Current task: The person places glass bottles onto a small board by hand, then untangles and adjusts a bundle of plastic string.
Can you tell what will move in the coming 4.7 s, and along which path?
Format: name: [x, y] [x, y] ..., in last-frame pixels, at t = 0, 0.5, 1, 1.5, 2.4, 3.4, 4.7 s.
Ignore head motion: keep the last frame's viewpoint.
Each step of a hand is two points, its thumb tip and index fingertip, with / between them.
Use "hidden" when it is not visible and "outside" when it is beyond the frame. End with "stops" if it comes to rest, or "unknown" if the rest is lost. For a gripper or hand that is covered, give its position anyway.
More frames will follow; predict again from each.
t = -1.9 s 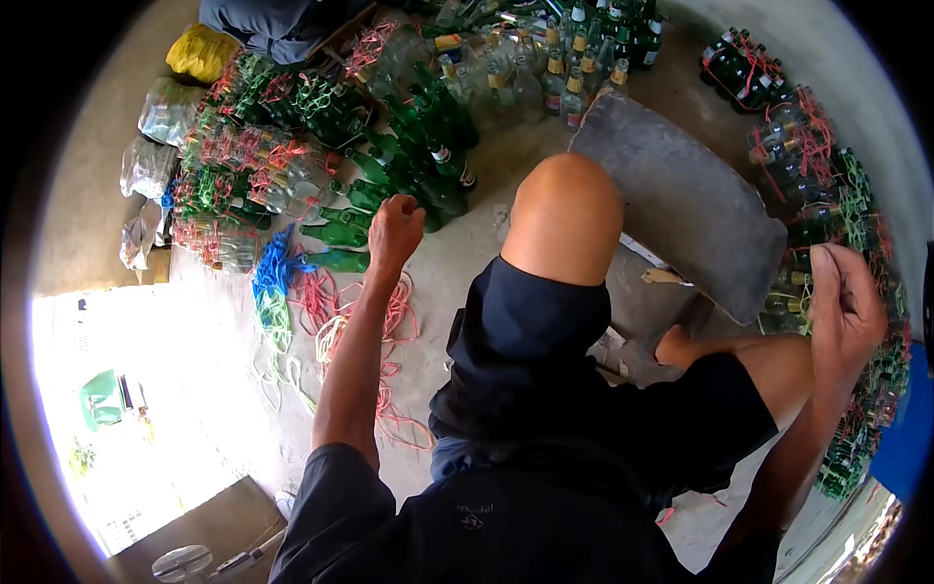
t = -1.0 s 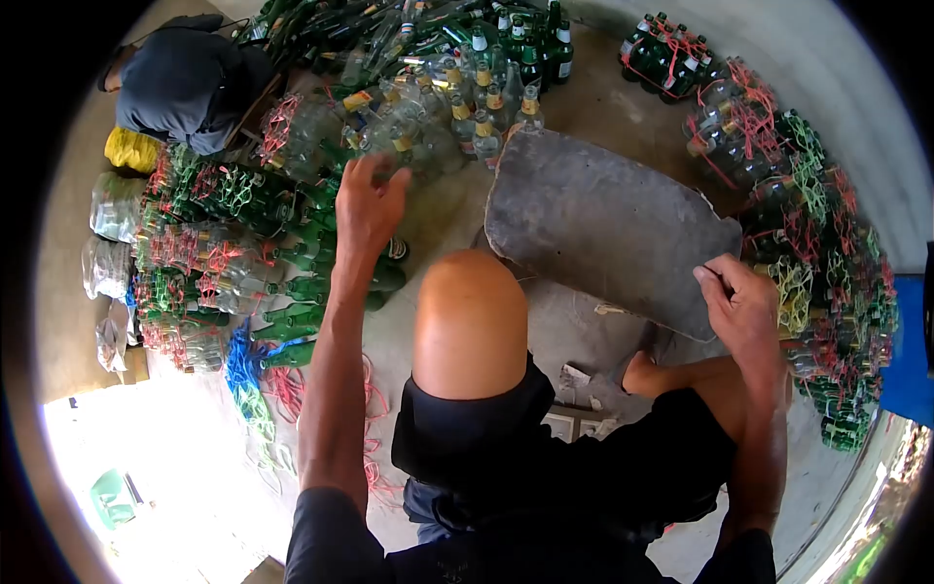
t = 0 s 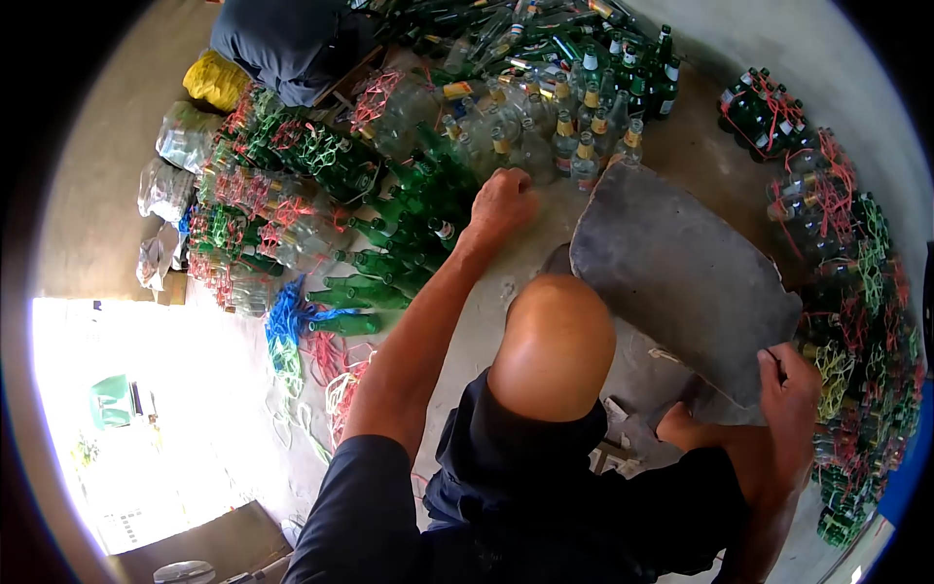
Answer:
green glass bottle: hidden [450, 270] [445, 273] [455, 265] [681, 200] [707, 208] [707, 208]
green glass bottle: hidden hidden hidden hidden hidden [376, 315] [377, 334]
left hand: [529, 193]/[524, 182] [428, 242]/[423, 234] [437, 262]/[424, 253] [436, 244]/[421, 239] [710, 169]/[692, 147] [644, 182]/[621, 151] [350, 323]/[343, 319]
right hand: [768, 354]/[773, 360] [763, 359]/[768, 365] [756, 349]/[761, 354] [753, 359]/[759, 366] [779, 376]/[785, 384] [764, 372]/[765, 381] [757, 379]/[763, 388]

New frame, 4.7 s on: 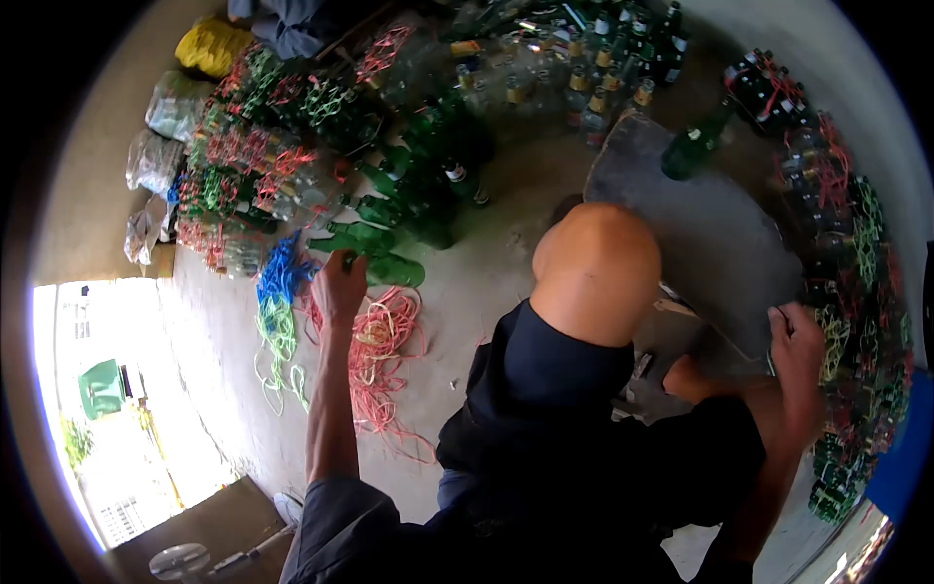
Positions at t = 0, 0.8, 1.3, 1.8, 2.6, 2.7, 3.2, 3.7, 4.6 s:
green glass bottle: [388, 270] [701, 179] [711, 168] [698, 162] [696, 150] stops
green glass bottle: [347, 268] [347, 268] [347, 268] [347, 268] [347, 268] [347, 268] [347, 268] [347, 274] [418, 265]
left hand: [361, 256]/[352, 254] [743, 146]/[739, 127] [791, 164]/[783, 143] [784, 154]/[775, 132] [784, 147]/[768, 110] [758, 136]/[738, 110] [368, 263]/[363, 262] [325, 272]/[309, 264] [365, 245]/[357, 237]
right hand: [776, 311]/[781, 320] [800, 323]/[805, 334] [807, 331]/[809, 343] [812, 335]/[813, 347] [809, 328]/[810, 331] [806, 329]/[807, 333] [785, 316]/[785, 327] [782, 312]/[787, 324] [795, 320]/[797, 330]

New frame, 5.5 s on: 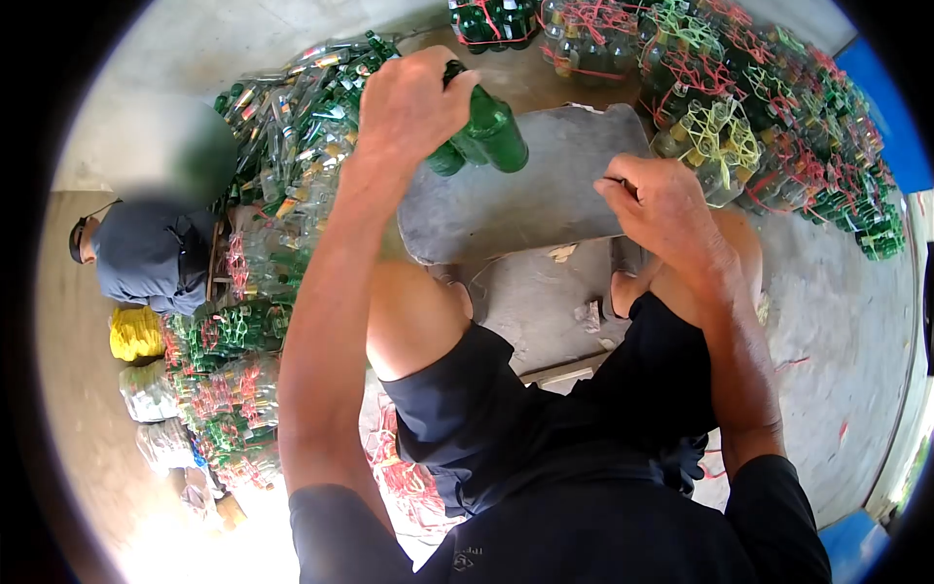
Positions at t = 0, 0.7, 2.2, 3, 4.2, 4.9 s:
green glass bottle: [495, 130] [512, 118] [503, 114] stops
green glass bottle: [301, 425] [301, 425] [301, 425] [319, 416] [313, 323] [422, 185]
left hand: [469, 74]/[450, 67] [503, 71]/[482, 69] [286, 423]/[280, 420] [305, 427]/[302, 427] [273, 327]/[265, 322] [388, 161]/[377, 157]
right hand: [606, 186]/[619, 187] [605, 183]/[622, 190] [592, 178]/[608, 185] [588, 178]/[605, 178] [592, 195]/[608, 196] [593, 189]/[611, 194]

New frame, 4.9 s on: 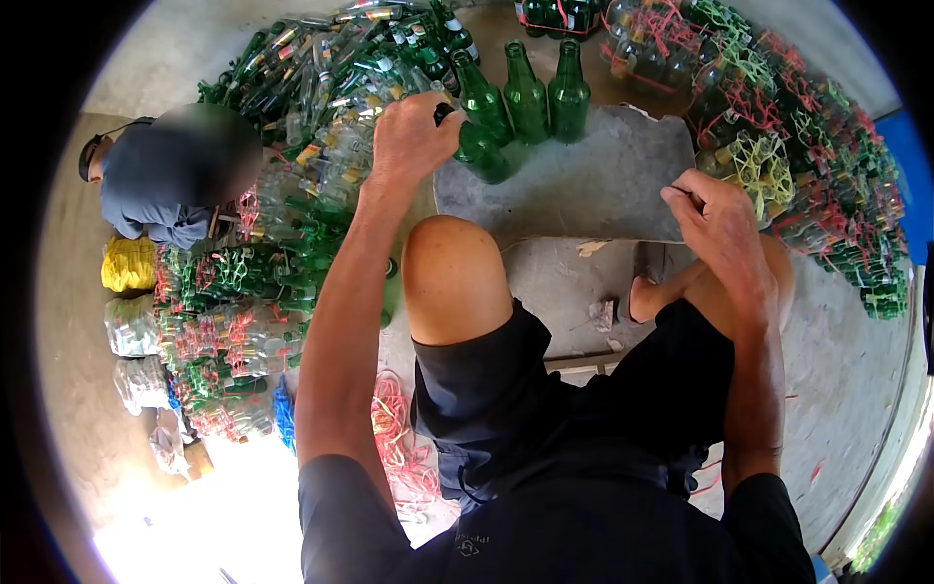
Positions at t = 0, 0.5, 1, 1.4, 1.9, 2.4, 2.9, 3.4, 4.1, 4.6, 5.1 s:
green glass bottle: [479, 149] [498, 140] [498, 151] [491, 156] [492, 141] stops
green glass bottle: [323, 352] [323, 352] [323, 352] [323, 352] [323, 352] [321, 353] [331, 370] [337, 330] [488, 166] [542, 135] [543, 137]
left hand: [459, 114]/[446, 108] [480, 103]/[460, 98] [483, 107]/[459, 93] [448, 127]/[424, 110] [289, 350]/[282, 349] [295, 358]/[288, 358] [301, 381]/[299, 384] [286, 345]/[281, 340] [460, 123]/[452, 104] [546, 88]/[534, 75] [548, 91]/[534, 81]
right hand: [671, 191]/[685, 200] [671, 186]/[681, 191] [667, 190]/[678, 195] [651, 189]/[665, 201] [653, 185]/[662, 196] [641, 184]/[652, 189] [632, 188]/[645, 192] [664, 192]/[676, 199] [679, 192]/[692, 200] stops

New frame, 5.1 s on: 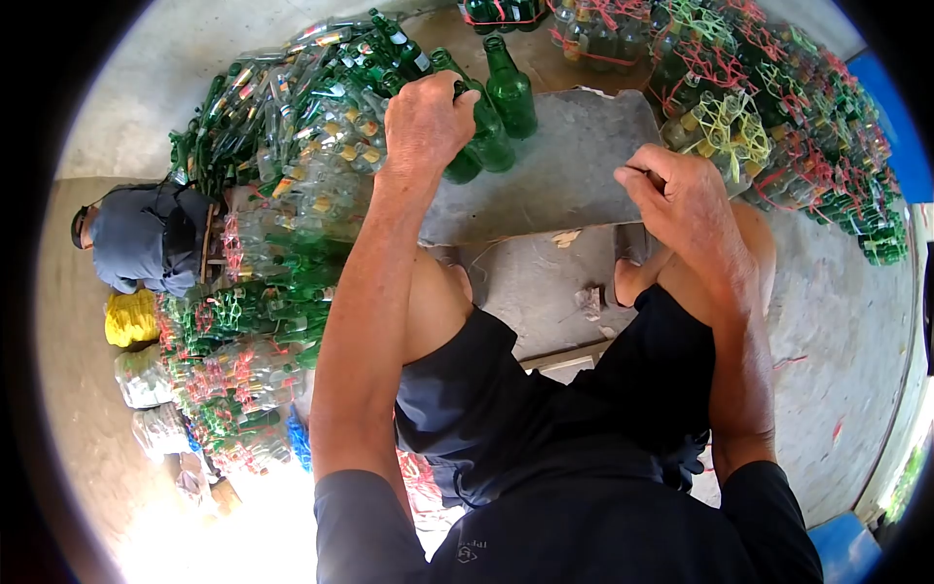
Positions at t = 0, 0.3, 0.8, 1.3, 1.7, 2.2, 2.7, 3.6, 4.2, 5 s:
green glass bottle: hidden hidden hidden [300, 366] [300, 366] [343, 345] [310, 283] [538, 135] [527, 136] [525, 140]
left hand: [472, 94]/[458, 86] [469, 96]/[451, 93] [463, 104]/[439, 93] [295, 295]/[289, 293] [323, 352]/[316, 355] [322, 349]/[319, 352] [271, 290]/[262, 285] [533, 97]/[514, 83] [527, 96]/[505, 89] [518, 92]/[493, 67]
right hand: [626, 172]/[638, 180] [627, 175]/[640, 182] [612, 177]/[627, 181] [608, 173]/[619, 182] [599, 172]/[614, 181] [592, 173]/[607, 178] [621, 172]/[635, 176] [646, 177]/[660, 183] [638, 175]/[653, 183] [636, 173]/[645, 177]

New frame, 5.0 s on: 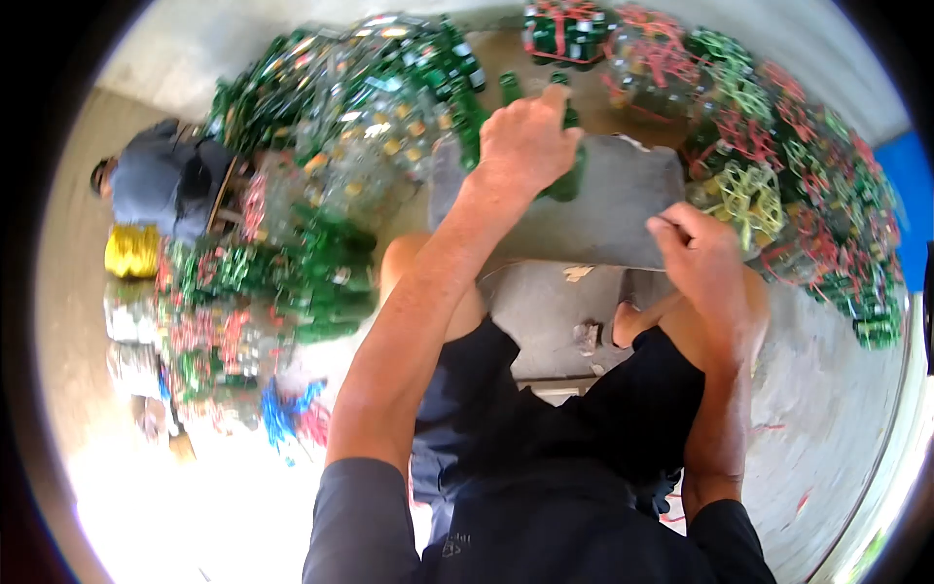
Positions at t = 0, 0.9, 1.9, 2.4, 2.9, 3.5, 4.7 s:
green glass bottle: hidden [330, 327] [335, 307] [384, 221] [479, 202] [493, 209] [487, 200]
left hand: [575, 130]/[558, 103] [307, 322]/[296, 318] [299, 307]/[293, 303] [346, 203]/[337, 193] [466, 179]/[456, 167] [480, 169]/[462, 154] [292, 327]/[282, 324]
right hand: [661, 221]/[667, 226] [624, 218]/[636, 229] [618, 216]/[628, 224] [641, 220]/[656, 229] [650, 222]/[667, 234] [644, 222]/[653, 224] [631, 214]/[640, 222]

